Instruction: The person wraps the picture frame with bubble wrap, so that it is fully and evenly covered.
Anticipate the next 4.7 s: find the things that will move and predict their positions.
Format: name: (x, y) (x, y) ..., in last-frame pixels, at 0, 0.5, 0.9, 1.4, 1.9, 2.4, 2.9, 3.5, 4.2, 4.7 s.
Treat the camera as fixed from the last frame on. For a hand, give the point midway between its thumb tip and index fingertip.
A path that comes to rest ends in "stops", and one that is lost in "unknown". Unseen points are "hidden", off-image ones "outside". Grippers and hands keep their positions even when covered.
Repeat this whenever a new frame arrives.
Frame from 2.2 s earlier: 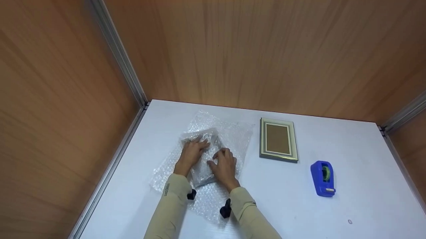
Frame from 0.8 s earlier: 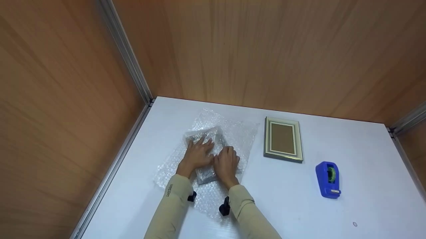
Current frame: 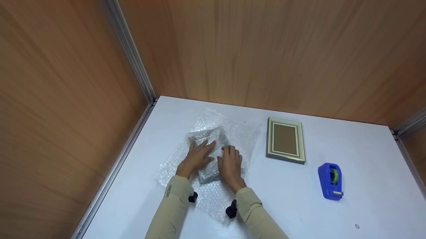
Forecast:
right hand: (217, 153) (212, 154) (211, 155) (212, 155) (212, 155) (228, 151) (256, 155) (280, 164) (321, 178) (338, 186)

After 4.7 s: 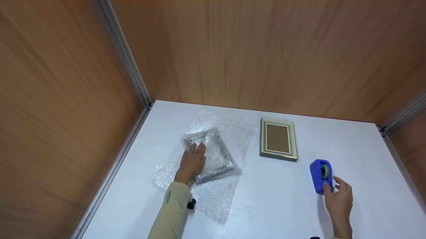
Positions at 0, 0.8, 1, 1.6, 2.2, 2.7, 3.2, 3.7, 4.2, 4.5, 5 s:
piece of clear tape: hidden hidden hidden hidden hidden (329, 188) (329, 192) (330, 192) (330, 193) (330, 193) (305, 173)
right hand: (328, 181) (324, 184) (324, 183) (322, 183) (327, 185) (327, 193) (325, 194) (327, 195) (328, 197) (327, 196) (301, 176)

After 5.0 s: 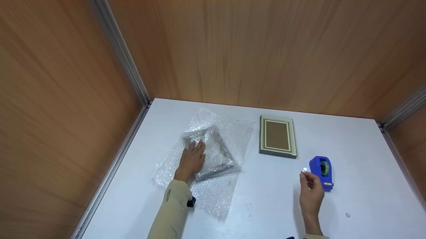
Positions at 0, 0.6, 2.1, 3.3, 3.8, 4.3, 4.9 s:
piece of clear tape: (305, 170) (259, 152) hidden hidden hidden hidden hidden
right hand: (300, 174) (256, 154) (210, 142) stops

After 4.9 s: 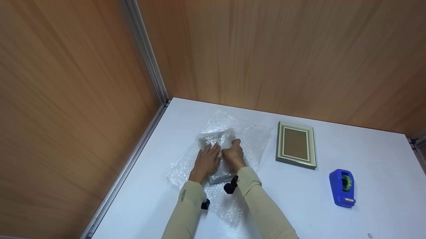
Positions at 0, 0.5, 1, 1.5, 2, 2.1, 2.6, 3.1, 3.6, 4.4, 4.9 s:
right hand: (226, 147) (226, 146) (225, 146) (225, 149) (223, 148) (221, 149) (220, 155) (223, 159) (222, 167) stops

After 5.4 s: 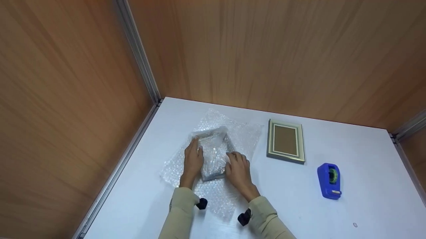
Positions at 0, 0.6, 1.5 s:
left hand: (196, 142) (191, 151) (198, 153)
right hand: (224, 158) (234, 155) (231, 157)

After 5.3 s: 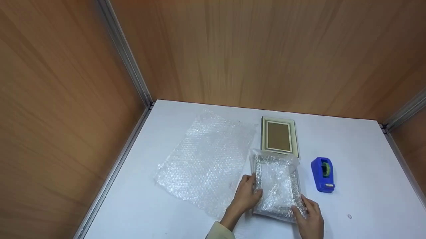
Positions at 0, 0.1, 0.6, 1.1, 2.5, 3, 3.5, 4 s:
bubble-wrapped picture frame: (276, 186) (276, 187) (280, 190) (283, 192) stops
left hand: (255, 181) (256, 181) (259, 185) (261, 187) (262, 188) (259, 179) (252, 155) (256, 149)
right hand: (293, 200) (294, 201) (298, 205) (300, 207) (301, 208) (305, 197) (305, 168) (297, 154)

